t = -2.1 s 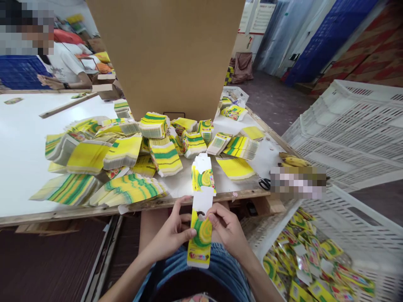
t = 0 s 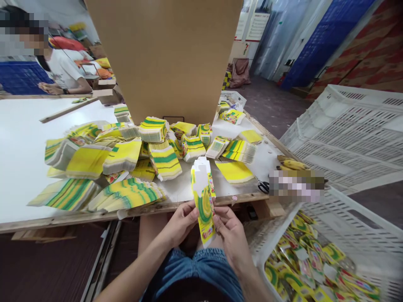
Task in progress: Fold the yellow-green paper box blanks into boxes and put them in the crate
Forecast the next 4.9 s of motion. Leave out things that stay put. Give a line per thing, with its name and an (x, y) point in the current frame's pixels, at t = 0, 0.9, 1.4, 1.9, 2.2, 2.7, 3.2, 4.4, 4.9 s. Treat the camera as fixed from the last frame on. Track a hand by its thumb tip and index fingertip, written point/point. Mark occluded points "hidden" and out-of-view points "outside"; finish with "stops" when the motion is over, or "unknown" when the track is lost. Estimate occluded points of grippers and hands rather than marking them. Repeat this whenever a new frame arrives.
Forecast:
yellow-green paper box blank: (205, 206) (202, 234) (197, 234) (199, 240) (210, 243) hidden hidden hidden hidden
yellow-green paper box blank: hidden (200, 181) (200, 181) (200, 181) (200, 181) (201, 181) (215, 186) (197, 228) (196, 229)
left hand: (201, 210)/(213, 202) (202, 232)/(202, 213) (199, 229)/(202, 211) (203, 234)/(206, 214) (215, 233)/(216, 216) (203, 205)/(206, 194) (200, 209)/(205, 195) (198, 230)/(198, 208) (199, 228)/(200, 206)
right hand: (214, 214)/(212, 211) (212, 219)/(206, 221) (218, 218)/(206, 212) (206, 226)/(203, 208) (214, 223)/(209, 215) (247, 213)/(244, 208) (217, 196)/(216, 192) (210, 215)/(205, 214) (212, 214)/(203, 208)

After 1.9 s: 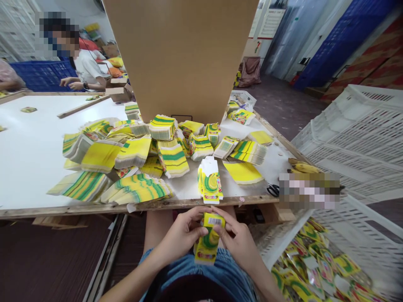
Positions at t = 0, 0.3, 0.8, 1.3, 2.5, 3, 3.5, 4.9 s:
yellow-green paper box blank: (209, 237) (220, 241) hidden hidden hidden hidden hidden hidden
yellow-green paper box blank: (210, 180) (210, 180) (211, 180) (226, 185) (209, 225) (207, 226) (212, 234) hidden
yellow-green paper box blank: hidden hidden hidden hidden (210, 177) (210, 177) (210, 177) (213, 191)
left hand: (212, 232)/(215, 212) (223, 232)/(225, 215) (210, 204)/(214, 194) (209, 207)/(215, 194) (207, 227)/(207, 207) (207, 226)/(208, 204) (213, 230)/(213, 208) (204, 195)/(205, 179)
right hand: (215, 225)/(211, 207) (223, 222)/(218, 214) (256, 215)/(253, 210) (227, 196)/(224, 192) (219, 214)/(213, 212) (221, 214)/(212, 207) (215, 215)/(213, 207) (222, 201)/(222, 197)

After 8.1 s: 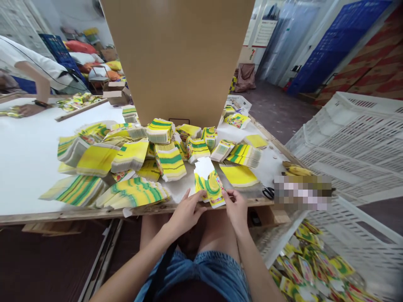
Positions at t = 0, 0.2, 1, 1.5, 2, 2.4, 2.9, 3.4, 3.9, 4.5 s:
yellow-green paper box blank: (211, 185) (219, 185) (204, 207) (204, 226) (204, 228) (207, 231) hidden hidden hidden hidden
yellow-green paper box blank: hidden hidden hidden (205, 179) (205, 179) (205, 179) (206, 183) (208, 199) (201, 206) (205, 219)
left hand: (205, 208)/(209, 192) (205, 200)/(204, 184) (201, 211)/(194, 190) (203, 229)/(200, 198) (205, 224)/(208, 204) (210, 228)/(211, 207) (211, 207)/(213, 192) (202, 199)/(210, 189) (199, 204)/(206, 200) (204, 222)/(200, 208)
right hand: (222, 190)/(223, 192) (227, 194)/(227, 193) (210, 214)/(215, 197) (213, 212)/(210, 201) (209, 217)/(208, 205) (212, 214)/(209, 206) (232, 199)/(233, 195) (217, 205)/(216, 202) (207, 215)/(205, 214) (214, 215)/(211, 201)

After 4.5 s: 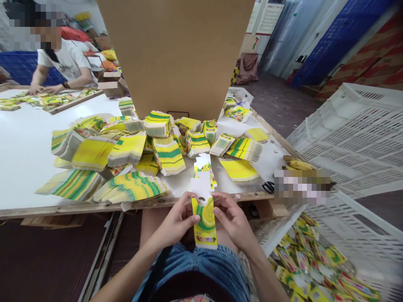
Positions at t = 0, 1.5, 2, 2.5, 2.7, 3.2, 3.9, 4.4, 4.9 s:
yellow-green paper box blank: hidden (204, 175) (211, 183) (205, 198) (207, 196) (209, 220) (207, 220) (269, 216) hidden
yellow-green paper box blank: hidden hidden hidden hidden hidden (205, 173) (205, 173) (205, 173) (220, 190)
left hand: (203, 217)/(199, 202) (207, 200)/(208, 183) (203, 191)/(204, 176) (204, 196)/(209, 188) (205, 194)/(203, 184) (209, 219)/(205, 195) (208, 219)/(209, 198) (218, 209)/(220, 189) (210, 208)/(217, 205)
right hand: (214, 209)/(211, 196) (244, 197)/(244, 193) (223, 189)/(222, 187) (212, 204)/(209, 201) (211, 204)/(210, 206) (217, 204)/(213, 209) (209, 209)/(208, 196) (259, 212)/(258, 207) (227, 195)/(222, 195)

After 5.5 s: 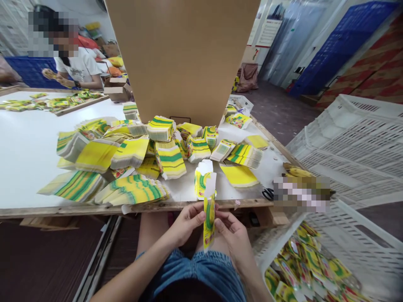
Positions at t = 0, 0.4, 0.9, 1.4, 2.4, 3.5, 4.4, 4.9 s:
yellow-green paper box blank: (209, 214) (211, 214) (210, 234) (208, 228) hidden hidden hidden hidden
yellow-green paper box blank: (203, 179) (203, 179) (203, 179) (203, 179) (205, 181) (211, 205) (199, 211) (203, 226)
left hand: (209, 217)/(218, 208) (209, 211)/(207, 201) (209, 237)/(207, 209) (204, 231)/(211, 212) (204, 205)/(207, 190) (198, 215)/(198, 196) (200, 215)/(191, 196) (203, 229)/(199, 197)
right hand: (215, 219)/(213, 214) (213, 219)/(215, 219) (219, 219)/(215, 220) (216, 224)/(212, 211) (266, 224)/(265, 220) (219, 214)/(219, 208) (207, 219)/(209, 208) (216, 213)/(213, 204)

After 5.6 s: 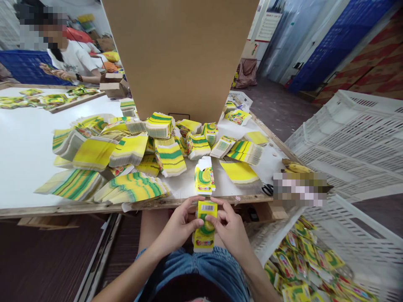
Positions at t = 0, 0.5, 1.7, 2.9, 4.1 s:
yellow-green paper box blank: (205, 225) (288, 248) hidden hidden hidden
yellow-green paper box blank: (204, 176) (205, 176) (207, 214) (207, 233) hidden
left hand: (207, 223)/(207, 199) (208, 200)/(210, 187) (206, 211)/(213, 203) (206, 230)/(207, 204) (204, 194)/(207, 191)
right hand: (209, 213)/(210, 201) (276, 217)/(277, 213) (213, 220)/(211, 216) (221, 213)/(211, 206) (245, 218)/(241, 217)

